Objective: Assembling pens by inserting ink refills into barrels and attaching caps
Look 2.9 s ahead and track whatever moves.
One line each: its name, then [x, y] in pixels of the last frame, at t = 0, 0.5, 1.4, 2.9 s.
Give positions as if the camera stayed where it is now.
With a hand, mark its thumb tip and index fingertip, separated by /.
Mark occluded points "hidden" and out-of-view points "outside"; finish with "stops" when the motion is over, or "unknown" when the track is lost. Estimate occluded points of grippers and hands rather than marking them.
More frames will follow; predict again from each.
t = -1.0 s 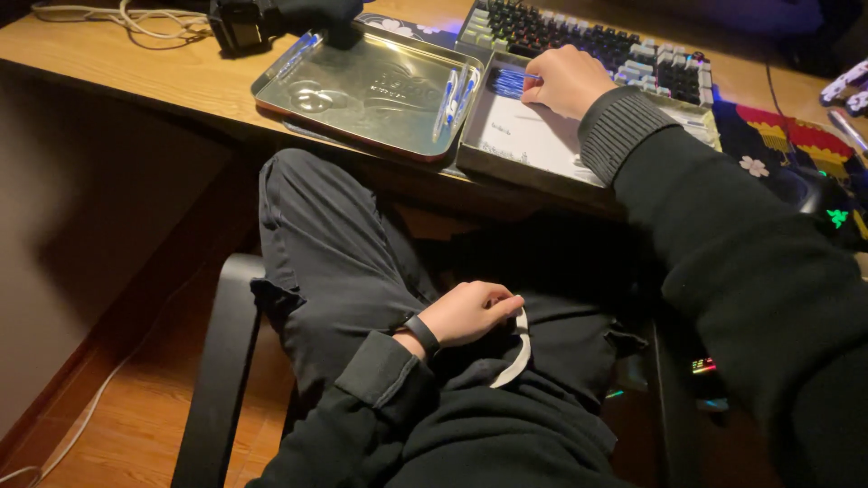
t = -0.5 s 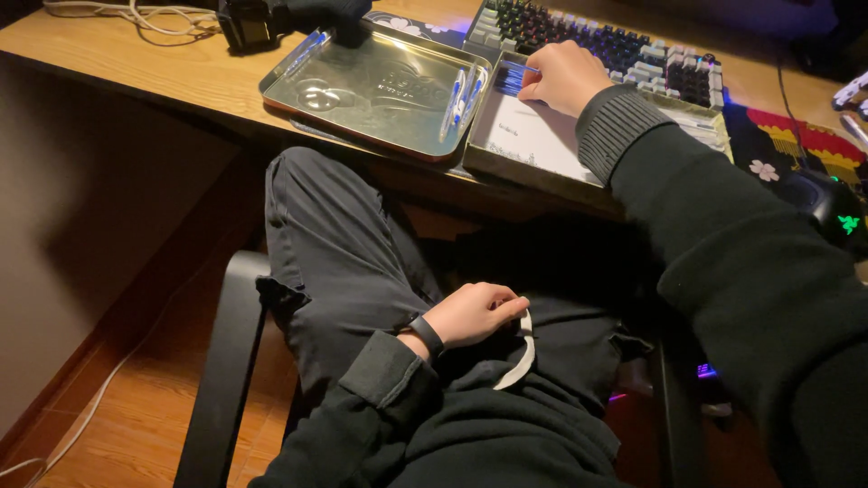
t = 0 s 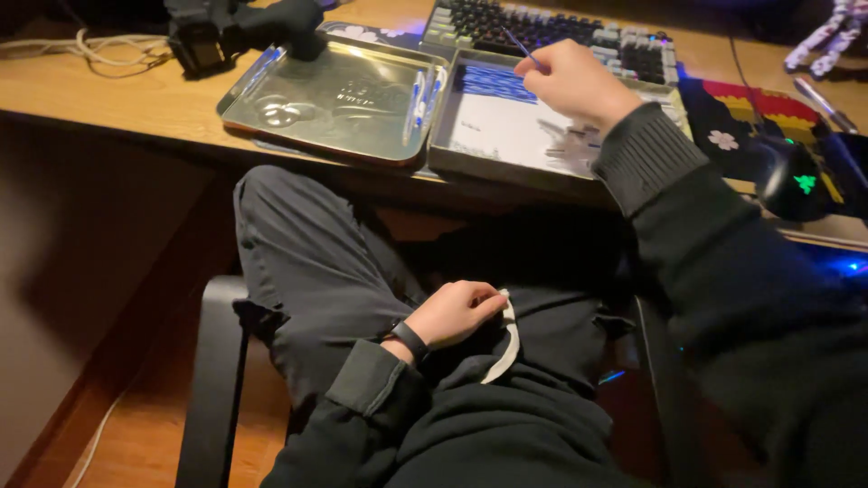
blue ink refill: [525, 50] [630, 93] [616, 101] [601, 183]
white and blue pen barrel: [418, 102] [418, 102] hidden [465, 217]
left hand: [504, 300]/[500, 313] [516, 299]/[510, 315] [418, 82]/[430, 96] [487, 219]/[478, 214]
right hand: [535, 77]/[541, 95] [611, 90]/[604, 124] [598, 97]/[572, 118] [609, 167]/[569, 171]

